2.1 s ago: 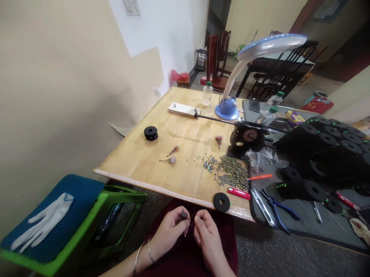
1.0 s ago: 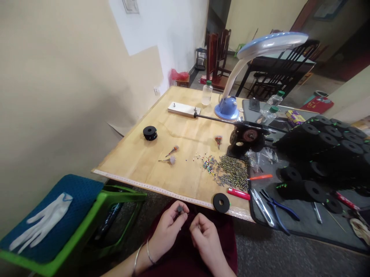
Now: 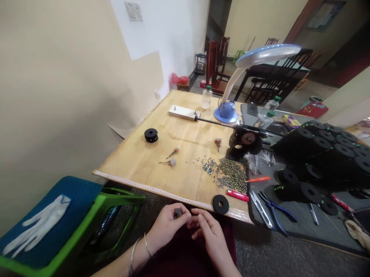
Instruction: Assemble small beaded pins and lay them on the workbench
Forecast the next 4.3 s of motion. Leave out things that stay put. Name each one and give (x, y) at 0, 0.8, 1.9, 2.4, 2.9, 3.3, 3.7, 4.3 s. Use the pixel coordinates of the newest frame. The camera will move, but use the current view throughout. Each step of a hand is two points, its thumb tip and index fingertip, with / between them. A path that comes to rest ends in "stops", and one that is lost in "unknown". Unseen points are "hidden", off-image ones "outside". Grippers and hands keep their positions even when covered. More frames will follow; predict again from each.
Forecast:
gray-headed pin bundle with silver stem: (178, 212) (154, 169) (150, 178) stops
left hand: (192, 213)/(190, 220) (157, 170)/(158, 169) (211, 189)/(213, 190) (214, 180)/(218, 184) (209, 183)/(210, 186) (194, 200)/(190, 195) stops
right hand: (197, 214)/(190, 214) (198, 210)/(199, 215) unknown

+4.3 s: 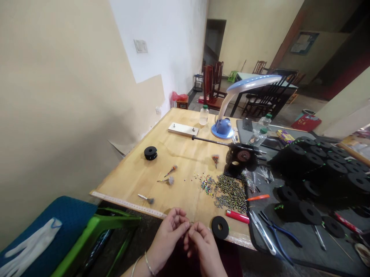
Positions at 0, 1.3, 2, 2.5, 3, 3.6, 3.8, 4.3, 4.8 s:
left hand: (191, 221)/(186, 216) (188, 224)/(185, 217) (189, 224)/(189, 228) (186, 219)/(185, 223) (184, 214)/(180, 222) (146, 196)/(141, 200) (144, 197)/(138, 204) (168, 235)/(168, 249) (167, 232)/(166, 244)
right hand: (188, 227)/(190, 236) (191, 224)/(191, 234) (189, 227)/(189, 236) (188, 226)/(185, 235) (186, 229)/(183, 237) (200, 220)/(197, 226) (202, 218)/(198, 222) (198, 231)/(194, 215) (167, 241)/(171, 250)

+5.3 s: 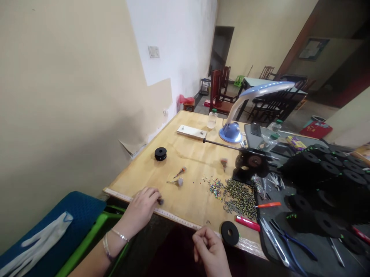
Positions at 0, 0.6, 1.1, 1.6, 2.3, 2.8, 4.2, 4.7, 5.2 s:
gray-headed pin bundle with silver stem: (159, 201) (184, 241) (187, 242) (187, 240) (186, 240) (183, 237) (183, 236) (185, 238) (186, 239)
left hand: (157, 199)/(162, 200) (190, 236)/(187, 239) (195, 239)/(189, 246) (195, 238)/(190, 246) (194, 239)/(189, 247) (192, 237)/(186, 244) (190, 239)/(186, 244) (189, 240)/(187, 247) (190, 244)/(189, 248)
right hand: (195, 232)/(195, 243) (194, 232)/(195, 241) (192, 234)/(192, 242) (190, 235)/(192, 243) (190, 234)/(191, 244) (190, 236)/(191, 251) (188, 239)/(189, 253) (190, 236)/(190, 247) (196, 231)/(197, 241)

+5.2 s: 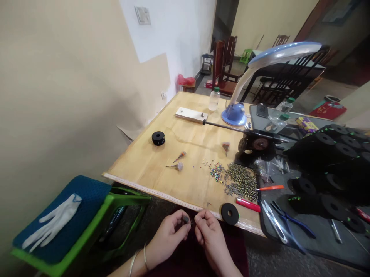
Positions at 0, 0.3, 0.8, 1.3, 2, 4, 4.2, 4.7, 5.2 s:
gray-headed pin bundle with silver stem: (186, 221) (186, 219) (180, 214) (172, 206) (174, 216) (164, 177) stops
orange-headed pin bundle: (181, 156) (181, 156) (181, 156) (181, 156) (181, 156) (188, 183) (190, 208) (191, 217) (192, 217)
left hand: (191, 225)/(189, 228) (191, 225)/(189, 228) (190, 218)/(189, 223) (181, 209)/(182, 209) (191, 219)/(187, 227) (193, 187)/(191, 181) (198, 216)/(196, 212) (199, 222)/(196, 221) (200, 223)/(196, 222)
right hand: (196, 213)/(197, 221) (196, 214)/(197, 223) (190, 218)/(192, 224) (196, 226)/(199, 232) (192, 220)/(191, 222) unknown

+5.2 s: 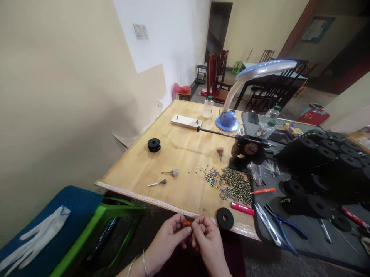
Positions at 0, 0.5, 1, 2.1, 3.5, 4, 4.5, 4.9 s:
orange-headed pin bundle: (187, 223) (179, 224) (176, 224) (182, 235) (174, 226) (168, 208) (173, 222) (173, 223)
left hand: (195, 228)/(192, 228) (192, 226)/(187, 232) (189, 225)/(185, 229) (184, 232)/(187, 238) (188, 227)/(189, 231) (178, 206)/(179, 206) (186, 230)/(189, 223) (189, 221)/(190, 229)
right hand: (193, 220)/(194, 228) (193, 223)/(194, 233) (191, 224)/(193, 236) (190, 224)/(189, 231) (188, 225)/(189, 232) (190, 234)/(195, 241) (193, 225)/(195, 235) (191, 223)/(187, 226)

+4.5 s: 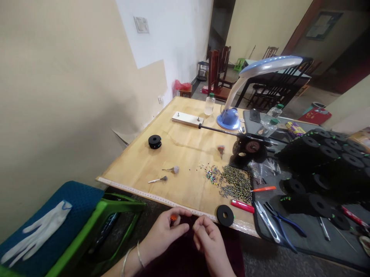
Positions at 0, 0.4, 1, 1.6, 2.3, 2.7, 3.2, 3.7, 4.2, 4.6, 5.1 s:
gray-headed pin bundle with silver stem: (160, 179) (160, 179) (160, 179) hidden hidden (161, 179) (171, 207) (185, 227) (184, 225) (180, 223) (178, 222)
orange-headed pin bundle: (173, 219) (174, 219) (182, 192) (183, 173) (184, 158) stops
left hand: (186, 226)/(189, 219) (189, 218)/(190, 225) (184, 196)/(187, 197) (184, 159)/(186, 159) (178, 182)/(180, 180) (159, 180)/(163, 177) (178, 203)/(175, 207) (194, 226)/(185, 230) (193, 225)/(189, 228) (189, 222)/(185, 228) (186, 223)/(183, 227)
right hand: (193, 221)/(195, 231) (192, 219)/(187, 222) (199, 213)/(199, 221) (204, 215)/(202, 221) (205, 212)/(205, 214) (201, 213)/(200, 219) (198, 214)/(196, 221) (189, 220)/(191, 228) (191, 221)/(192, 228) (189, 224)/(192, 234) (188, 224)/(190, 235)

